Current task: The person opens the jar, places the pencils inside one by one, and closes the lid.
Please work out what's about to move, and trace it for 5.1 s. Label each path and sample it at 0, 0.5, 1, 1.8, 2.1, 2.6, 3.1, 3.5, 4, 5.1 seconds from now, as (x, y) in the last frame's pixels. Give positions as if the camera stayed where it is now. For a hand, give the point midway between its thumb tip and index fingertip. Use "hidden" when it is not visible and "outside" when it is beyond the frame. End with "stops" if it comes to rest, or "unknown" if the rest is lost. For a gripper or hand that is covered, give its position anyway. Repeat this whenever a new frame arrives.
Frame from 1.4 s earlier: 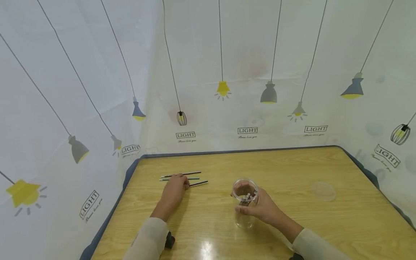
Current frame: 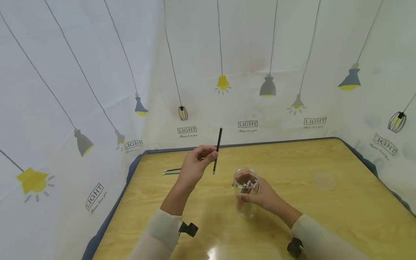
black pencil: (218, 151) (227, 145) (234, 140) (242, 143) (243, 144) (245, 148) hidden hidden hidden hidden
left hand: (217, 152) (226, 147) (234, 143) (241, 146) (241, 146) (244, 149) (237, 141) (233, 142) (231, 142) (208, 154)

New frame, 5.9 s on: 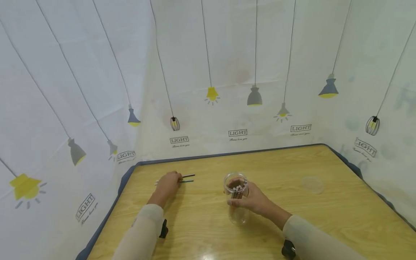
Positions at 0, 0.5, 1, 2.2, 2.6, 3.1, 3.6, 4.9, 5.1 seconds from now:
green pencil: (179, 182) (175, 185) (174, 183) (184, 142) (193, 139) (204, 137) (214, 135) (233, 184) hidden
left hand: (184, 179) (182, 182) (179, 179) (187, 141) (196, 134) (205, 130) (212, 124) (225, 134) (221, 130)

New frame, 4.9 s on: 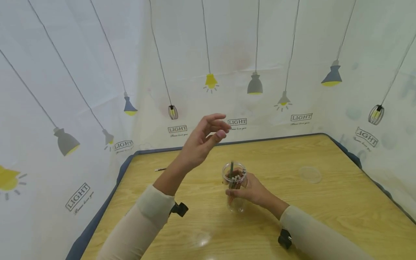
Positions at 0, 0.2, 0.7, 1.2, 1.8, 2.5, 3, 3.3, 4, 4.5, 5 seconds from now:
black pencil: (163, 169) (163, 169) (163, 169) (163, 169) (163, 169) (163, 169) (163, 169) (173, 165) (170, 170) (169, 154) (186, 138)
left hand: (225, 125) (220, 120) (215, 122) (214, 126) (201, 137) (184, 155) (180, 162) (178, 168) (176, 168) (185, 153) (197, 137)

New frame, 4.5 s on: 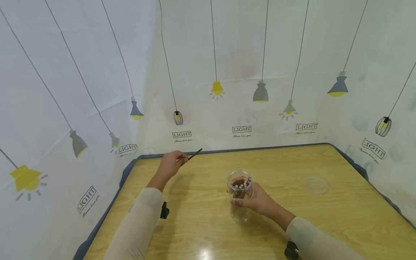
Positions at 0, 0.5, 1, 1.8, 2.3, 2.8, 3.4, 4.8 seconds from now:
black pencil: (189, 158) (202, 142) (211, 134) (228, 128) (229, 130) (231, 133) (235, 140) hidden
left hand: (189, 158) (202, 143) (213, 135) (229, 129) (230, 131) (231, 135) (234, 141) (218, 130)

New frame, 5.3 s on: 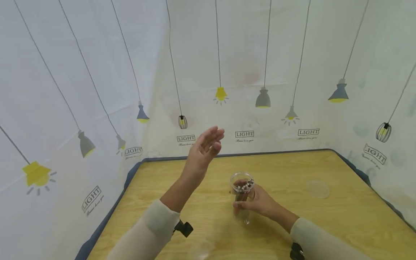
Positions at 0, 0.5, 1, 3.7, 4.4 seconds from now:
clear round plastic lid: (318, 189) (318, 189) (318, 189) (317, 187) (291, 166)
left hand: (218, 135) (222, 144) (238, 166) (250, 181) (251, 181)
right hand: (234, 191) (245, 187) (264, 186) (306, 181) (281, 161)

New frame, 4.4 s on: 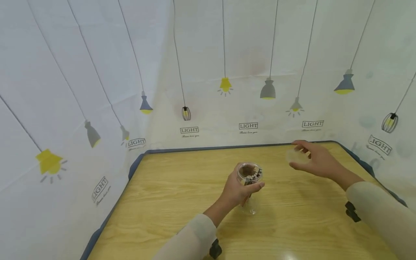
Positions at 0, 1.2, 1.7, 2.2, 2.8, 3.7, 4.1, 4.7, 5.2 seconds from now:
clear round plastic lid: (298, 157) (252, 168) (250, 170) stops
right hand: (286, 152) (245, 162) (242, 166) (240, 170) (239, 166) (242, 173) stops

